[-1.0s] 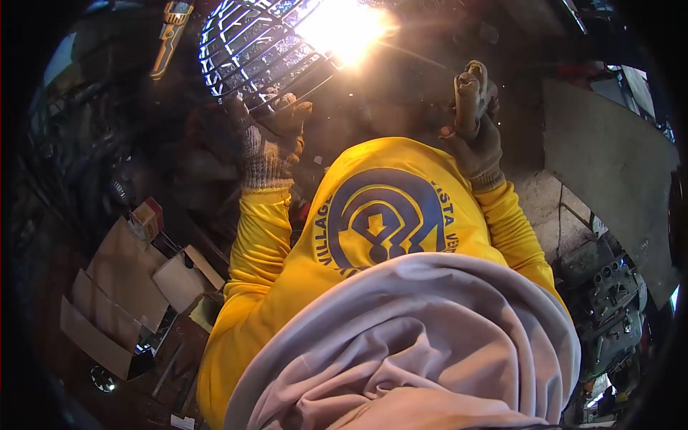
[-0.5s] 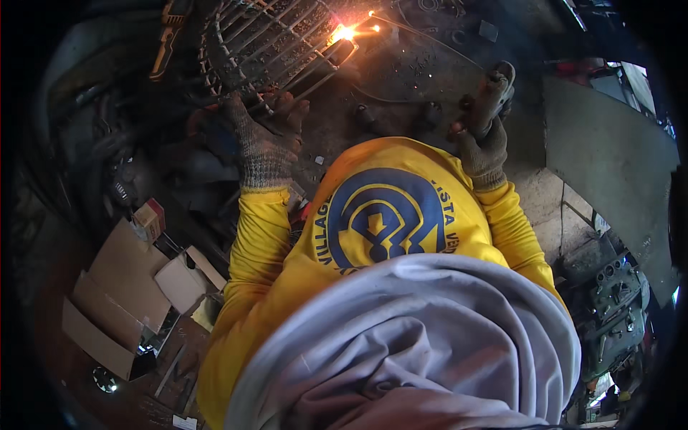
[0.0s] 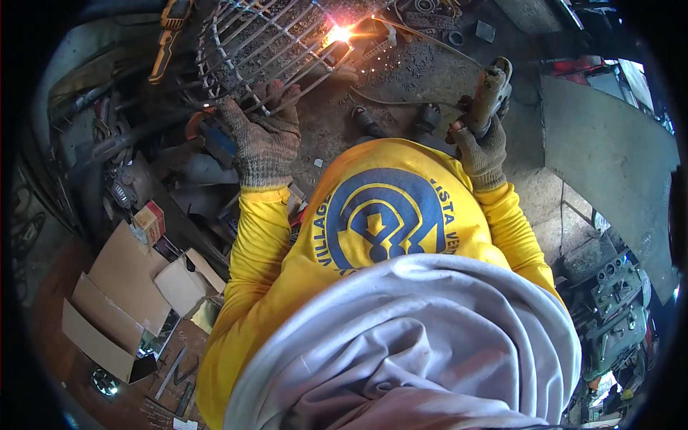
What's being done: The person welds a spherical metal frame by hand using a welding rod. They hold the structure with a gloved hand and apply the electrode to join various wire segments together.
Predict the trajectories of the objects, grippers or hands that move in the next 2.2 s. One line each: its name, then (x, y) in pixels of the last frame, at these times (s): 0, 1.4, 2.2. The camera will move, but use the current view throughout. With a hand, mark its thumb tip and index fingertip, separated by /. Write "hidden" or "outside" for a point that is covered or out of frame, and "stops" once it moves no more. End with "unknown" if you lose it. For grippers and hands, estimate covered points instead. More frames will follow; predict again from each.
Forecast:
electrode holder with welding rod: (488, 97) (518, 97) (518, 95)
left hand: (220, 100)/(251, 89) (188, 125)/(214, 106) (183, 123)/(198, 107)
right hand: (454, 124)/(463, 106) (486, 118)/(490, 102) (485, 118)/(489, 102)

